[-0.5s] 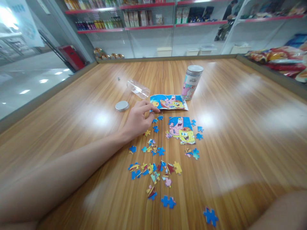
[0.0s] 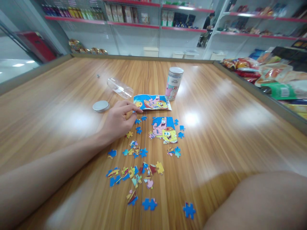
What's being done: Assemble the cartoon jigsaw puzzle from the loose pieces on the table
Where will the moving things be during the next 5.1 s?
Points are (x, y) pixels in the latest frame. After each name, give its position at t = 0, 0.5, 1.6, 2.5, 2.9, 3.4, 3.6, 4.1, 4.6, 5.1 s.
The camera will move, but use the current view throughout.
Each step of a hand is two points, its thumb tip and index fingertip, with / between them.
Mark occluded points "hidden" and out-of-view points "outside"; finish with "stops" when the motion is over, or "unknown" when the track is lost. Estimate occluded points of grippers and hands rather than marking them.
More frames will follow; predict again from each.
plain blue puzzle piece: (139, 130) (139, 130) (139, 130) (139, 130) (139, 130) (139, 130) (140, 129) (147, 126) (149, 124) (150, 121)
left hand: (136, 114)/(142, 113) (136, 113)/(142, 113) (142, 119)/(147, 117) (143, 119)/(147, 118) (135, 125)/(136, 125) (137, 131)/(140, 128) (138, 129)/(138, 130) (145, 130)/(142, 132) (144, 128)/(148, 125) (143, 128)/(149, 125)

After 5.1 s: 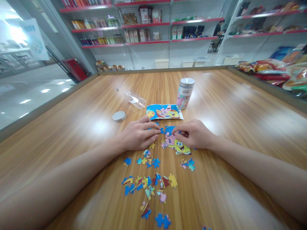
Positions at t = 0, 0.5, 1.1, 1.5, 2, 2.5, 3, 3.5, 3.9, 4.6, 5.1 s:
plain blue puzzle piece: (163, 131) (164, 131) (155, 131) stops
left hand: (156, 137)/(161, 134) (156, 138)/(163, 133) (155, 134)/(153, 136) (154, 134)/(152, 137) (153, 133)/(150, 137) (152, 132)/(149, 136) (151, 131)/(144, 136) (151, 129)/(145, 134) (154, 136)/(154, 138) (150, 144)/(158, 145) (151, 144)/(157, 143)
right hand: (177, 134)/(173, 134) (175, 137)/(172, 137) (176, 137)/(173, 137) (176, 137)/(173, 137) (176, 137)/(172, 138) (191, 111)/(190, 113) (191, 110)/(192, 111) (190, 111)/(191, 113) (189, 112)/(190, 114) (186, 116)/(186, 118) (185, 116)/(185, 119)

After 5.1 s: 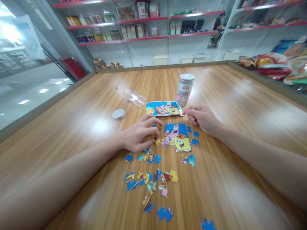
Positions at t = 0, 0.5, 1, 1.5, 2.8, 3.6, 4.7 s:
yellow puzzle piece: (157, 142) (157, 142) (156, 142) (153, 138) (153, 134) stops
left hand: (152, 141)/(157, 140) (152, 143)/(155, 141) (152, 141)/(158, 140) (150, 134)/(154, 139) (148, 130)/(152, 136) (165, 163)/(156, 160) (137, 175)/(131, 168)
right hand: (185, 112)/(185, 115) (184, 112)/(184, 115) (184, 112)/(184, 115) (184, 112)/(185, 115) (187, 121)/(189, 125) (188, 117)/(186, 122) (188, 118)/(187, 122)

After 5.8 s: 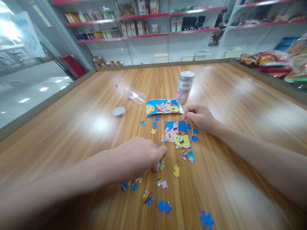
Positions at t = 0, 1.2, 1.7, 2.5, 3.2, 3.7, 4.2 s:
patterned puzzle piece with beige back: hidden (159, 150) (160, 152) (154, 155) (151, 157) (143, 123) (142, 124)
left hand: (153, 164)/(154, 161) (146, 155)/(143, 160) (156, 151)/(154, 153) (143, 155)/(144, 160) (141, 155)/(142, 162) (144, 121)/(142, 129) (142, 125)/(138, 132)
right hand: (186, 116)/(185, 121) (187, 116)/(185, 120) (186, 116)/(185, 121) (187, 115)/(185, 120) (190, 120)/(188, 123) (195, 119)/(194, 123) (197, 130)/(197, 129)

